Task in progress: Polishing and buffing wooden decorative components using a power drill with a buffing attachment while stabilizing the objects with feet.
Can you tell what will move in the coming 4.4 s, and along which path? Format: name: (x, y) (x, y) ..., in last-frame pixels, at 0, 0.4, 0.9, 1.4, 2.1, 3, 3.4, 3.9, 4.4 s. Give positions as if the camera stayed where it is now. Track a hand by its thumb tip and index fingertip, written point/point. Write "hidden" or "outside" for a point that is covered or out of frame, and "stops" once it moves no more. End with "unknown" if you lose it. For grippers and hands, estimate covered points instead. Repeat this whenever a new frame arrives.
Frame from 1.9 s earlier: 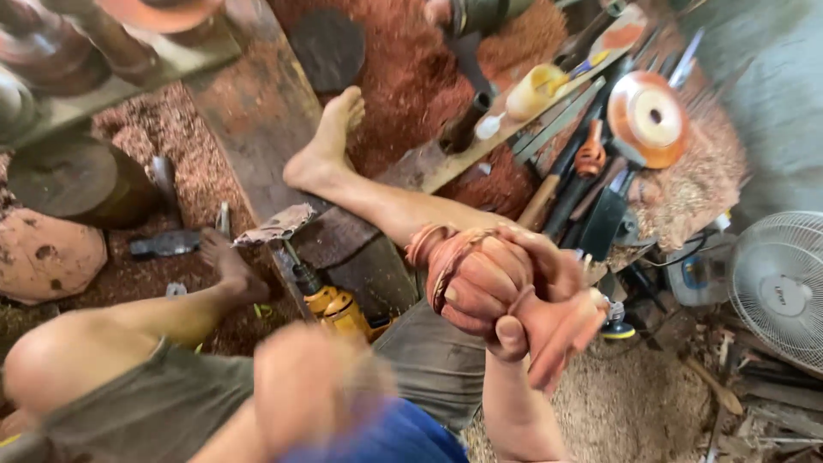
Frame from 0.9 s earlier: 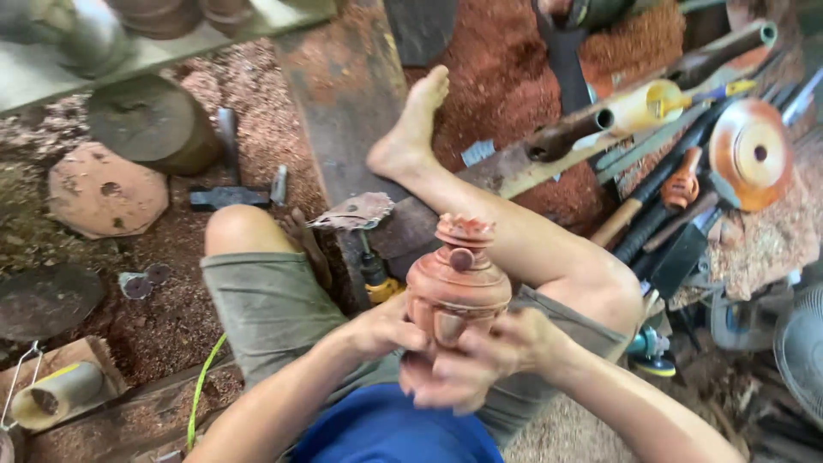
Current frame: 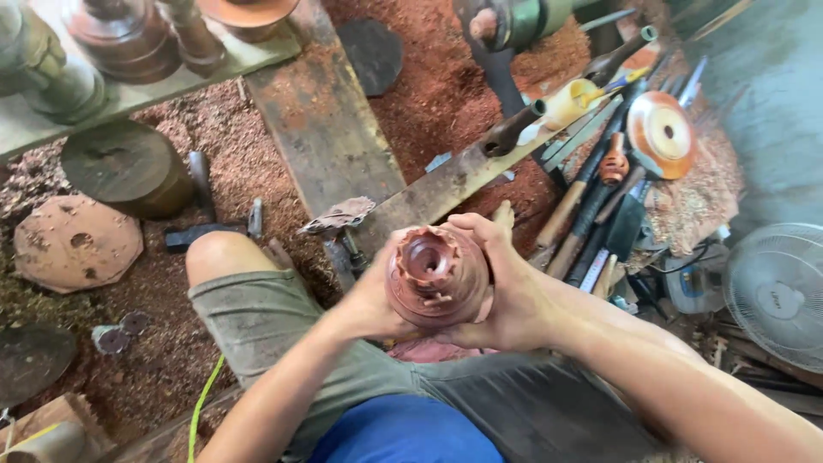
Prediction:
carved reddish wooden vase: (437, 277) (458, 219) (299, 161) (373, 216) (328, 216) (319, 227) (311, 217) stops
yellowish plastic cup with paintbrush: (570, 103) (570, 103) (570, 103) (607, 107) (389, 135) (341, 135) stops
left hand: (442, 327)/(430, 229) (409, 292)/(411, 216) (335, 231)/(335, 182) (365, 236)/(326, 177) (338, 253)/(302, 198) (320, 253)/(269, 197) (317, 232)/(259, 189) (315, 224)/(254, 185) (300, 217)/(256, 191)
right hand: (443, 338)/(455, 221) (413, 269)/(389, 229) (598, 131)/(629, 123) (524, 207)/(526, 213) (393, 158)/(415, 121) (387, 180)/(385, 170) (331, 243)/(347, 205) (343, 240)/(344, 209) (341, 240)/(338, 210)

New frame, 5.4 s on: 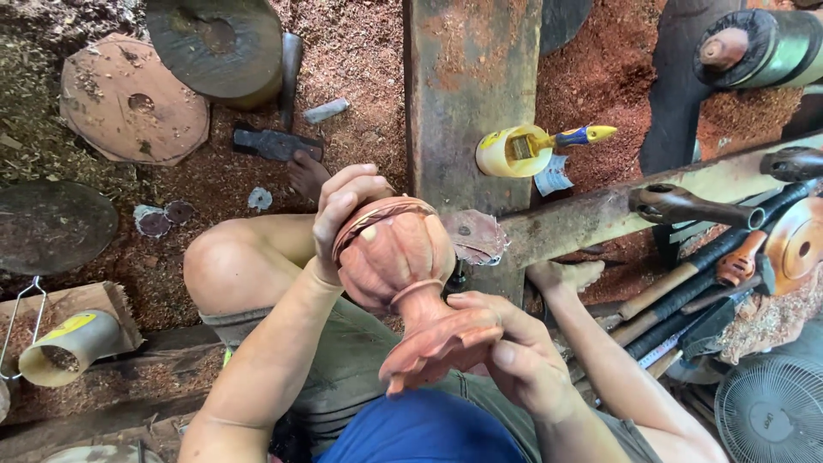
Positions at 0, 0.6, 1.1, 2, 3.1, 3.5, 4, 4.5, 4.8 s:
carved reddish wooden vase: (411, 286) (432, 269) (434, 255) (324, 208) (410, 309) (487, 259) (515, 170) (488, 138) (501, 144)
yellow power drill with buffing disc: (475, 238) (475, 238) (475, 238) (475, 238) (445, 362) outside outside (471, 440) (470, 419)
yellowish plastic cup with paintbrush: (514, 150) (514, 150) (514, 150) (530, 163) (611, 240) stops
left hand: (393, 226)/(350, 200) (404, 225)/(368, 188) (407, 227)/(375, 185) (428, 246)/(449, 169) (418, 356)/(394, 222) (506, 280)/(448, 214) (521, 194)/(495, 114) (487, 164)/(468, 87) (483, 178)/(468, 91)
right hand: (504, 350)/(456, 304) (521, 311)/(464, 282) (529, 291)/(485, 256) (512, 164)/(555, 151) (427, 329)/(458, 307) (512, 450)/(548, 427) outside/(512, 456) (448, 411)/(471, 378) (449, 399)/(470, 363)

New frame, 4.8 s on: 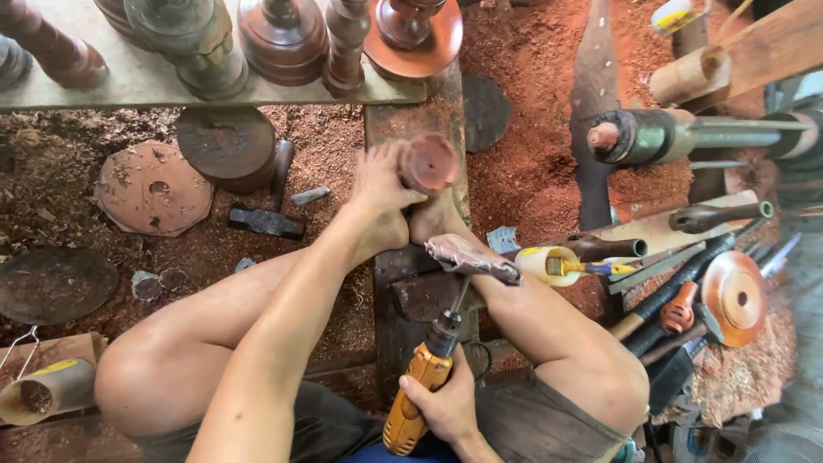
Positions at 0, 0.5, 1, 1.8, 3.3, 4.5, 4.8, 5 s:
carved reddish wooden vase: (426, 166) (453, 134) (453, 134) (453, 134) (453, 134) (446, 154) (439, 158) (432, 145)
yellow power drill with buffing disc: (420, 383) (418, 272) (426, 247) (414, 258) (448, 277) (341, 331) (381, 303) (395, 268)
left hand: (423, 200)/(404, 140) (420, 258)/(418, 247) (437, 221)/(423, 212) (415, 235)/(405, 223) (450, 258)/(441, 250) (330, 312)/(332, 298) (371, 293)/(366, 279) (390, 259)/(385, 248)
right hand: (406, 379)/(425, 350) (395, 323)/(439, 251) (405, 312)/(448, 258) (395, 328)/(436, 267) (456, 351)/(475, 285) (459, 147)/(438, 121) (446, 152)/(419, 135) (444, 137)/(437, 108)

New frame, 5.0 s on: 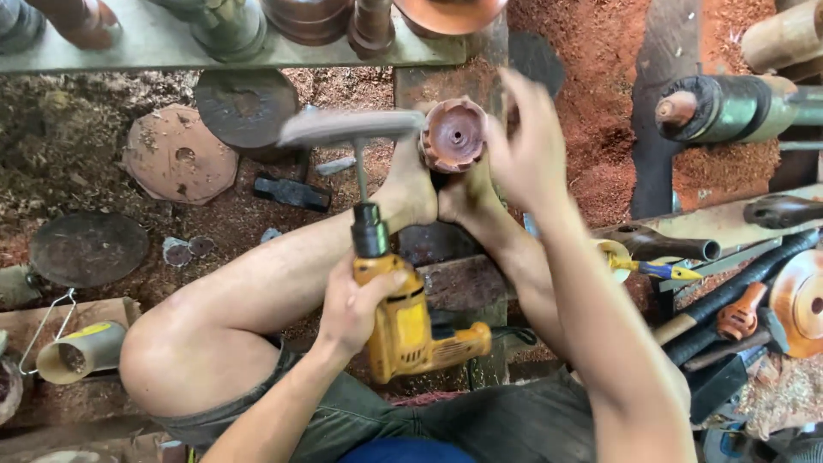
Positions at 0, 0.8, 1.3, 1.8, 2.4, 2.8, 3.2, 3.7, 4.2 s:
yellow power drill with buffing disc: (393, 315) (413, 298) (416, 296) (436, 318) (440, 340) (437, 340) (387, 305) (334, 325) (404, 321)
left hand: (398, 277)/(394, 260) (422, 261)/(422, 246) (416, 273)/(421, 250) (441, 283)/(449, 268) (430, 284)/(453, 283) (422, 278)/(447, 276) (374, 257)/(380, 250) (326, 289)/(336, 278) (398, 274)/(410, 268)
right hand: (472, 129)/(467, 92) (482, 118)/(437, 115) (447, 333)/(444, 292) (471, 382)/(472, 313) (500, 411)/(471, 311) (502, 421)/(468, 308) (469, 213)/(481, 190) (480, 147)/(472, 112) (427, 345)/(415, 242)

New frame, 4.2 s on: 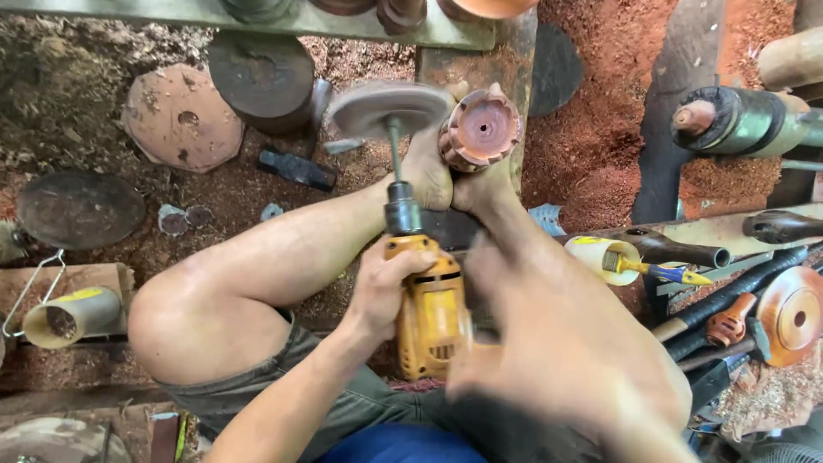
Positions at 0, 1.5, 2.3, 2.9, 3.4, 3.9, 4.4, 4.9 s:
carved reddish wooden vase: (480, 131) (480, 131) (480, 131) (480, 131) (480, 131) (491, 132) (495, 141) (522, 135)
yellow power drill with buffing disc: (428, 306) (406, 268) (398, 271) (437, 280) (439, 328) (338, 318) (357, 325) (446, 290)
left hand: (426, 259)/(436, 254) (413, 250)/(423, 227) (403, 240)/(416, 231) (454, 244)/(459, 236) (458, 284)/(457, 275) (332, 274)/(345, 264) (357, 282)/(363, 273) (445, 263)/(451, 239)
right hand: (458, 330)/(450, 229) (422, 307)/(436, 271) (425, 315)/(430, 266) (450, 339)/(479, 278) (456, 398)/(484, 324) (484, 149)/(505, 150) (521, 123)/(509, 104) (464, 350)/(497, 232)

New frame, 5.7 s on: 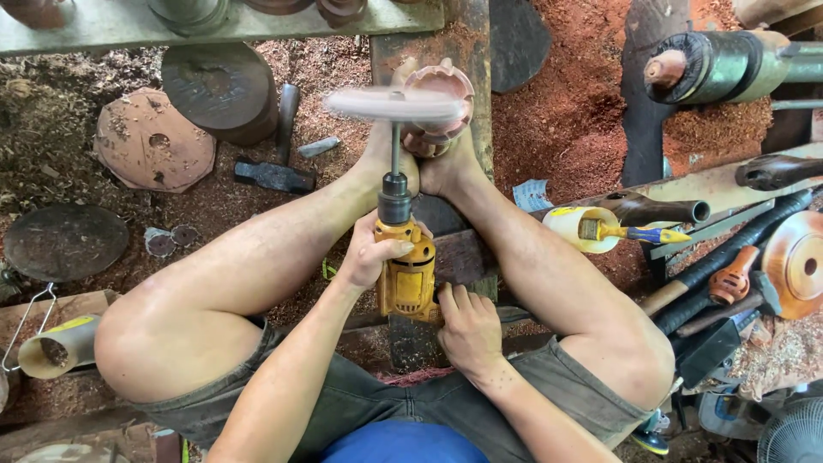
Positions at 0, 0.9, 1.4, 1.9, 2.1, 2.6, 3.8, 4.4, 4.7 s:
carved reddish wooden vase: (436, 112) (436, 112) (436, 112) (436, 112) (436, 96) (474, 385) outside (349, 343) (397, 257)
yellow power drill with buffing disc: (405, 268) (431, 309) (427, 316) (330, 309) (274, 356) (269, 374) (425, 368) (414, 387) (414, 387)
left hand: (405, 247)/(411, 221) (423, 266)/(445, 260) (415, 265)/(446, 264) (323, 299)/(326, 258) (255, 333)/(260, 294) (275, 302)/(274, 281) (434, 333)/(427, 322) (347, 291)/(409, 264) (387, 268)/(431, 211)
right hand: (450, 319)/(445, 287) (492, 392)/(478, 326) (508, 395)/(483, 332) (450, 190)/(450, 174) (442, 97)/(436, 85) (527, 346)/(510, 296) (447, 407)/(462, 322) (432, 351)/(436, 318) (457, 316)/(493, 256)

